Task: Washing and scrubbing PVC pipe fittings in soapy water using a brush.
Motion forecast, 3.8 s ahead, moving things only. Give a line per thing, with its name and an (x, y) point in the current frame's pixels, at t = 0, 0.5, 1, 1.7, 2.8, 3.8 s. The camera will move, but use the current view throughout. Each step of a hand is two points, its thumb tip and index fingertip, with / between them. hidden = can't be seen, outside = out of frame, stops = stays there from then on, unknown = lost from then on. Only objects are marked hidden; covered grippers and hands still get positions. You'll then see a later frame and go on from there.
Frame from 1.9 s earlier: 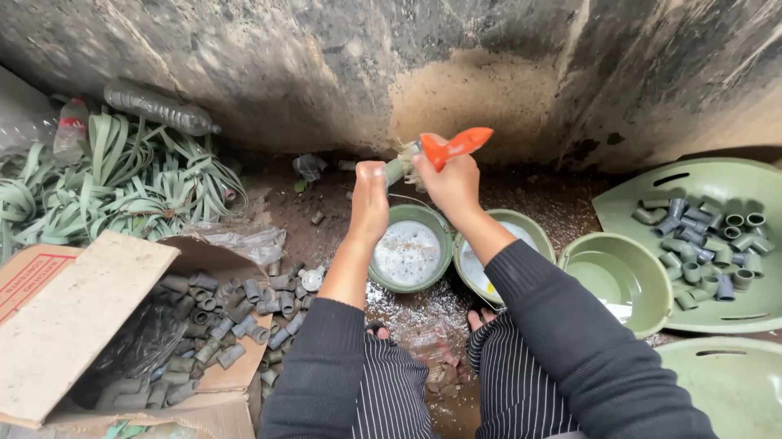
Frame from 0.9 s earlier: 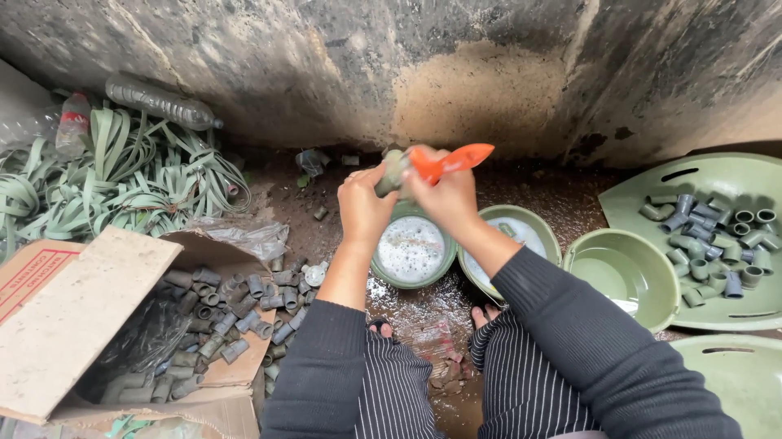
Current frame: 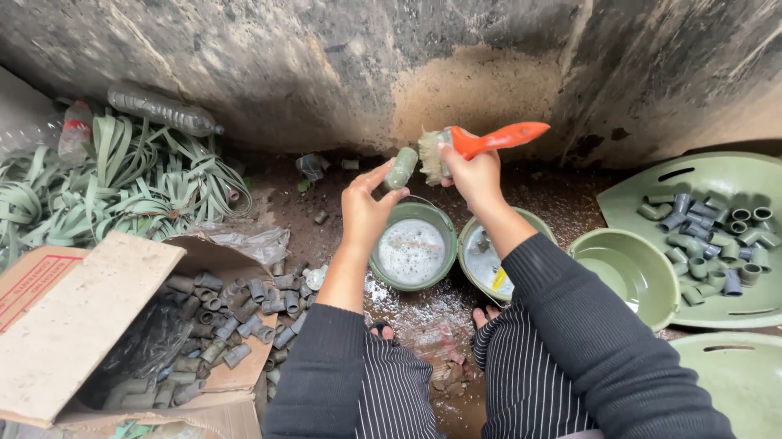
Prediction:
wide paintbrush with orange handle: (474, 144) (457, 149) (455, 148) (448, 160) (421, 178) (459, 144)
grey-green PVC elbow fitting: (401, 168) (386, 165) (377, 163) (380, 181) (366, 162) (387, 159)
left hand: (409, 194)/(394, 163) (397, 185)/(379, 161) (366, 167)/(377, 158) (370, 175)/(381, 171) (360, 167)/(378, 166) (398, 169)/(380, 148)
right hand: (442, 147)/(451, 134) (413, 150)/(418, 137) (420, 162)/(422, 150) (406, 181)/(409, 161) (394, 189)/(389, 171) (425, 148)/(427, 161)

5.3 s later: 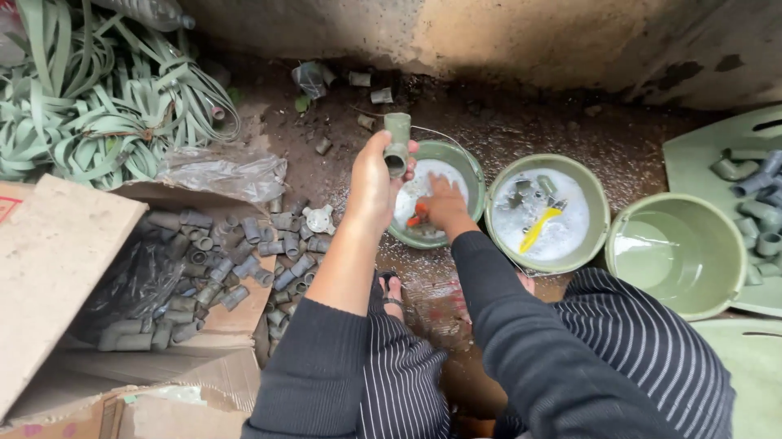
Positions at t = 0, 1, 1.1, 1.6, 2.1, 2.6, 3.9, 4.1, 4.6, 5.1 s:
wide paintbrush with orange handle: (419, 215) (426, 194) stops
small brush with gold ferrule: hidden (408, 192) (408, 194) (422, 172) (410, 172) (431, 170) (457, 152) (443, 152) (453, 183) (483, 107)
grey-green PVC elbow fitting: (396, 141) (370, 133) (365, 131) (367, 125) (366, 127) (366, 134) (409, 150) (405, 143) (420, 178) (372, 138)
left hand: (387, 135)/(405, 140) (368, 130)/(383, 136) (363, 130)/(365, 136) (388, 125)/(366, 114) (377, 124)/(376, 122) (369, 122)/(356, 117) (426, 167)/(430, 129) (410, 146)/(414, 136) (428, 201)/(435, 168) (395, 150)/(374, 120)
right hand: (431, 208)/(427, 210) (479, 203)/(428, 190) (471, 209)/(440, 199) (440, 192)/(431, 175) (428, 175)/(414, 187) (459, 187)/(443, 164) (468, 157)/(456, 139) (468, 148)/(464, 150) (470, 181)/(467, 196) (517, 125)/(485, 123)

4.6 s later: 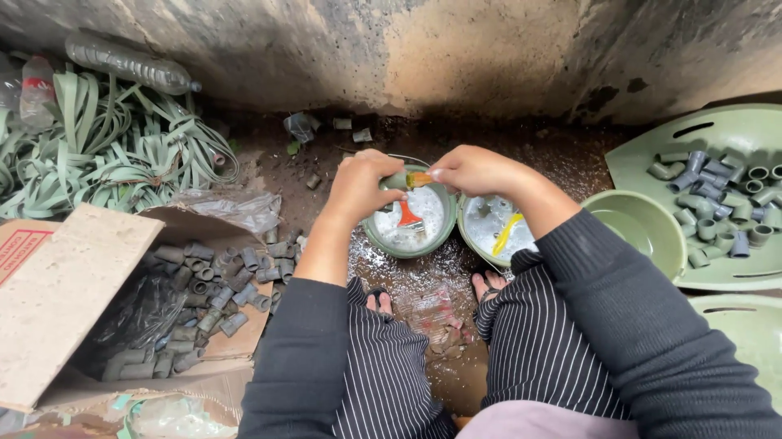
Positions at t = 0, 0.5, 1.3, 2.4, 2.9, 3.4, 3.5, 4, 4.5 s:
small brush with gold ferrule: (420, 178) (429, 109) (395, 146) (446, 172) (450, 155) (473, 119) (437, 124) (455, 141) (418, 151)
grey-green PVC elbow fitting: (395, 178) (353, 147) (375, 148) hidden (397, 175) (374, 136) (379, 144) (372, 142) (360, 140)
left hand: (403, 197)/(406, 170) (372, 154)/(354, 133) (393, 158)/(377, 137) (403, 233)/(404, 236) (412, 180)/(402, 161) (390, 149)/(378, 122) (400, 157)/(386, 131) (387, 148)/(373, 126) (375, 139)/(365, 138)
right hand: (433, 174)/(433, 188) (453, 119)/(433, 122) (430, 139)/(405, 141) (473, 179)/(459, 177) (475, 167)/(457, 159) (503, 139)/(480, 126) (463, 146)/(444, 132) (480, 158)/(454, 143) (447, 158)/(427, 151)

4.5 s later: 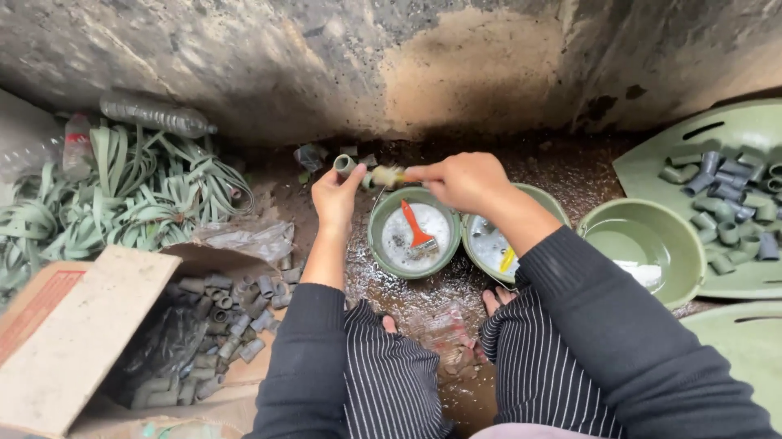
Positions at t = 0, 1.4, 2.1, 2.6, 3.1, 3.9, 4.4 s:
wide paintbrush with orange handle: (417, 232) (417, 232) (438, 200) (444, 194) (435, 219) (433, 223) (443, 206)
small brush with gold ferrule: (401, 177) hidden hidden hidden hidden (424, 196) (424, 196)
left hand: (364, 168)/(356, 167) (389, 241)/(392, 246) (413, 248)/(410, 236) (415, 230)/(405, 212) (395, 211)/(399, 204) (390, 212)/(396, 210) (395, 214)/(404, 208)
right hand: (429, 182)/(411, 176) (440, 223)/(442, 221) (428, 208)/(434, 202) (426, 198)/(430, 184) (417, 220)/(422, 207) (411, 223)/(415, 210) (423, 203)/(433, 199)

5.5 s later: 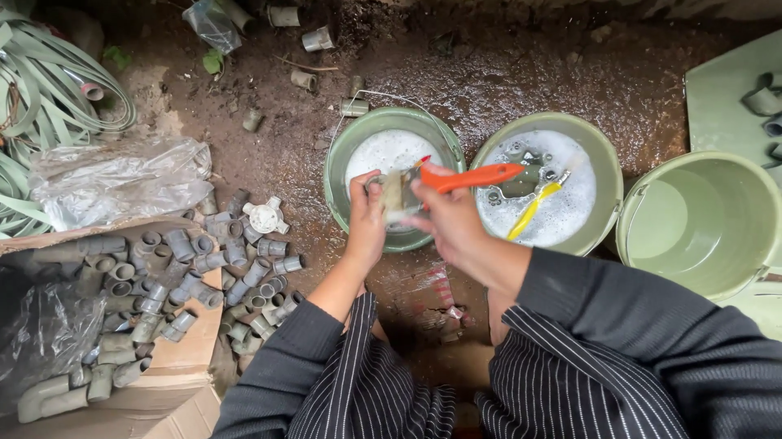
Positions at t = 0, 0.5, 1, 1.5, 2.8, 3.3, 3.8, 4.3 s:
wide paintbrush with orange handle: (445, 182) (456, 158) (437, 177) (450, 156) (401, 184) (385, 195) stops
small brush with gold ferrule: (424, 160) (424, 160) (424, 160) hidden hidden hidden hidden (406, 183)
short grey-green PVC fitting: (385, 191) (393, 202) (386, 196) (362, 191) (360, 203) (344, 201) stops
left hand: (372, 183)/(376, 174) (397, 187)/(391, 179) (367, 179)/(389, 170) (339, 178)/(368, 165) (343, 186)/(378, 179) (321, 179)/(360, 185) (329, 182)/(361, 195) (330, 177)/(359, 197)
right hand: (415, 183)/(424, 170) (425, 157)/(439, 148) (402, 189)/(412, 161) (424, 165)/(434, 139) (408, 202)/(400, 153) (429, 202)/(433, 190) (413, 198)/(412, 193) (419, 193)/(428, 184)

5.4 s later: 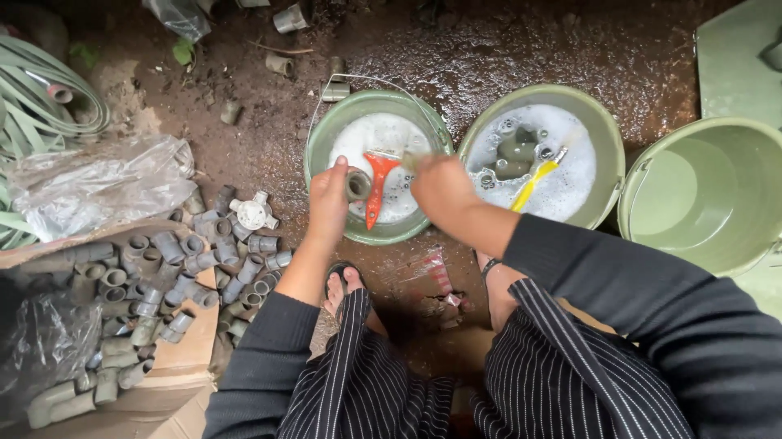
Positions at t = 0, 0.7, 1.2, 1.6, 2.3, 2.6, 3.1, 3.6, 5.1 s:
small brush with gold ferrule: (414, 162) (370, 191) (385, 181) (378, 188) (396, 196) (392, 160) (383, 177) (377, 184) (431, 132)
short grey-green PVC fitting: (357, 185) (353, 190) (349, 183) (353, 187) (338, 164) (338, 160) (351, 165) (351, 174) hidden
left hand: (339, 165)/(356, 185) (336, 162)/(347, 185) (327, 165)/(350, 180) (336, 163)/(351, 183) (327, 153)/(343, 148) (324, 152)/(332, 151) (352, 161)/(353, 151) (336, 155)/(351, 161) (406, 201)/(377, 157)
right hand: (434, 186)/(435, 185) (399, 196)/(388, 195) (409, 182)/(397, 174) (395, 195)/(389, 191) (416, 197)/(420, 202) (420, 173)/(410, 160) (396, 184)/(381, 182) (404, 190)/(409, 194) (492, 150)/(442, 128)

